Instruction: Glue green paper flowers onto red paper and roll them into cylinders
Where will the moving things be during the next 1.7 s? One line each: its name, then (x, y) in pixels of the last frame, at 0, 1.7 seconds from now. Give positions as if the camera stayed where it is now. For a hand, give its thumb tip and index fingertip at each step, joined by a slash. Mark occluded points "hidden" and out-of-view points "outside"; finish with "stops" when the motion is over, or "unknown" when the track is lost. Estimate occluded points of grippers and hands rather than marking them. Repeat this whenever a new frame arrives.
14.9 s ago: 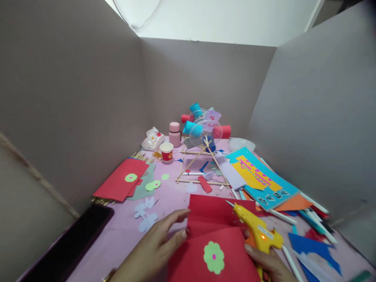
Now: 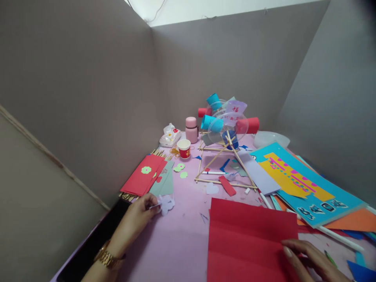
large lavender paper flower: (166, 204) (195, 197)
left hand: (161, 206)/(157, 208) (174, 198)/(173, 200)

